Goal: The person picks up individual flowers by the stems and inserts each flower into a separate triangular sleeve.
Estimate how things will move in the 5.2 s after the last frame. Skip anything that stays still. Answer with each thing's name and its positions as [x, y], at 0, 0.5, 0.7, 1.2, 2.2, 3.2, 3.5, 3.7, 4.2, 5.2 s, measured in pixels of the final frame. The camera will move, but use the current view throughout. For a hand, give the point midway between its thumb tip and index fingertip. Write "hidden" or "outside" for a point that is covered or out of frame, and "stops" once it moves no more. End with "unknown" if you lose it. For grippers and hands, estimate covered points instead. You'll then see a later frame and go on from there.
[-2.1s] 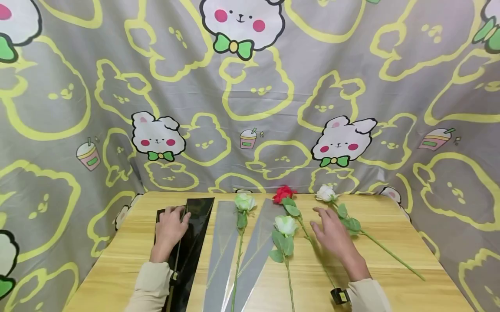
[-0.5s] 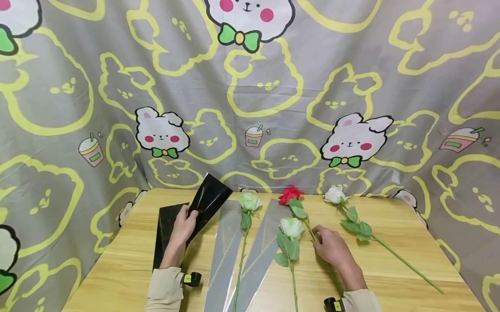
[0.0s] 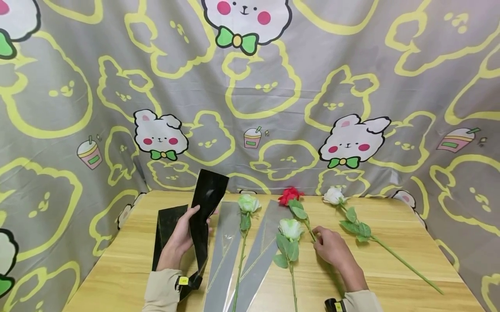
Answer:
red rose: [298, 209] [298, 208] [301, 202] [312, 186] [328, 165] [401, 159] [371, 160] [356, 161] [315, 163] [299, 173]
black triangular sleeve: [201, 225] [203, 223] [204, 226] [213, 224] [236, 236] [247, 242] [248, 242] [248, 243] [253, 241] [261, 239]
left hand: [203, 205] [201, 204] [202, 203] [203, 203] [240, 220] [261, 235] [264, 235] [265, 237] [269, 230] [273, 222]
right hand: [316, 239] [324, 231] [326, 227] [331, 217] [325, 206] [347, 190] [324, 197] [311, 201] [290, 208] [290, 197]

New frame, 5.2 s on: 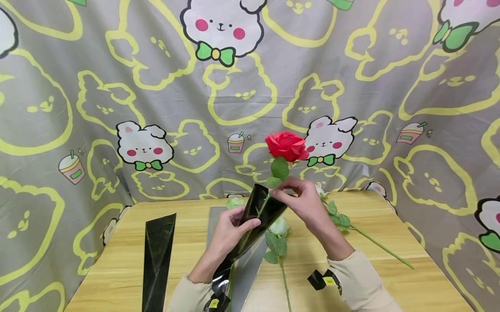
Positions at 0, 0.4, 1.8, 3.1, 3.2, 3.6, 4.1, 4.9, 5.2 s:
red rose: [279, 171] [274, 182] [269, 190] [264, 201] [261, 196] [257, 175] [245, 168] [229, 170] [231, 170]
black triangular sleeve: [248, 234] [250, 232] [253, 231] [253, 234] [252, 231] [249, 221] [254, 212] [245, 215] [245, 212]
left hand: [259, 218] [261, 218] [255, 208] [250, 196] [247, 192] [240, 173] [234, 161] stops
right hand: [273, 193] [270, 199] [280, 187] [276, 192] [279, 181] [275, 179] [276, 180] [260, 226] [262, 224]

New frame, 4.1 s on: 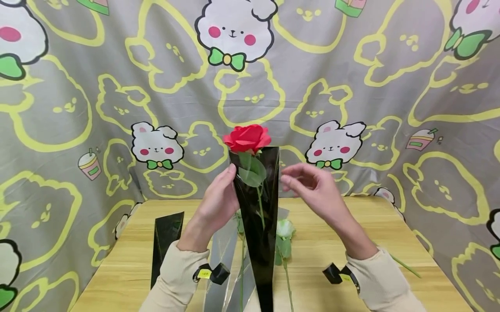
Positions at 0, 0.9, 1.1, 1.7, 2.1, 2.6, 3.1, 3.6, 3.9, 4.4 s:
red rose: [252, 169] [237, 171] [239, 170] [242, 178] [243, 176] [246, 178] [251, 182] [250, 182] [250, 178] [249, 182]
black triangular sleeve: [260, 212] [251, 214] [251, 212] [253, 218] [253, 213] [247, 216] [251, 217] [251, 217] [252, 210] [244, 219]
left hand: [242, 162] [246, 159] [245, 160] [245, 163] [230, 165] [237, 163] [236, 158] [231, 162] [232, 158] [234, 158]
right hand: [282, 182] [266, 226] [267, 224] [264, 198] [268, 192] [269, 171] [270, 167] [272, 169] [268, 165] [270, 169]

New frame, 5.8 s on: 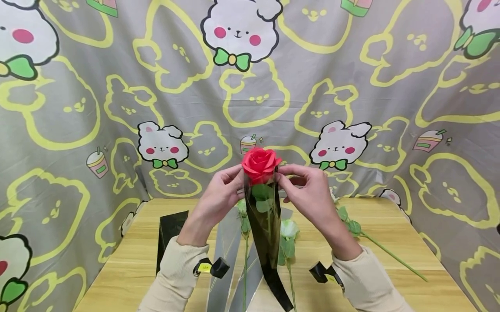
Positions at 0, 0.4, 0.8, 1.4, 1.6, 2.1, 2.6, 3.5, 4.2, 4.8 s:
red rose: [263, 193] [259, 193] [249, 187] [247, 184] [245, 180] [250, 177] [252, 180] [251, 191] [238, 185] [243, 181]
black triangular sleeve: [265, 227] [255, 227] [248, 219] [254, 221] [255, 208] [252, 208] [252, 212] [255, 205] [245, 196] [248, 193]
left hand: [253, 168] [248, 171] [237, 163] [230, 155] [222, 148] [235, 160] [237, 154] [235, 150] [209, 134] [222, 155]
right hand: [276, 175] [276, 176] [268, 183] [268, 210] [268, 203] [271, 182] [274, 165] [268, 162] [263, 206] [261, 200]

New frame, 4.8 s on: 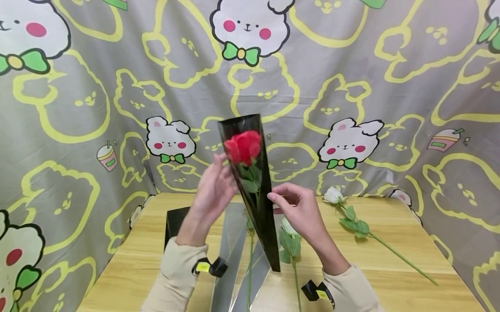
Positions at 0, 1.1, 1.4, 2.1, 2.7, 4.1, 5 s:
red rose: [250, 178] [207, 211] [213, 216] [217, 215] stops
black triangular sleeve: [255, 191] [204, 243] [209, 245] [218, 227] stops
black triangular sleeve: [173, 224] [173, 224] [173, 224] [190, 235] [192, 237] [273, 205] [278, 209]
pale green rose: [291, 247] [291, 247] [291, 247] [290, 246] [303, 234] [326, 207] [366, 174]
left hand: [230, 152] [206, 218] [211, 226] [178, 217] [175, 218] [224, 192] [262, 218]
right hand: [268, 197] [297, 226] [298, 248] [295, 273] [307, 258] [322, 228] [347, 184]

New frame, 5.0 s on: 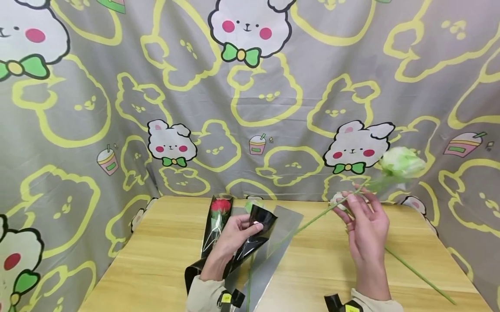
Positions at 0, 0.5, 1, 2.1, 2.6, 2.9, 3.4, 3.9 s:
black triangular sleeve: [242, 246] [242, 246] [241, 244] [248, 244] [256, 242] [257, 239] [260, 241] [264, 232]
pale green rose: [371, 185] [400, 190] [412, 188] [350, 181] [303, 194] [303, 196] [305, 206] [307, 188]
left hand: [263, 226] [267, 230] [264, 226] [272, 232] [275, 227] [273, 228] [278, 233] [283, 214]
right hand: [353, 192] [373, 193] [380, 193] [319, 200] [285, 212] [313, 197] [308, 199] [307, 181]

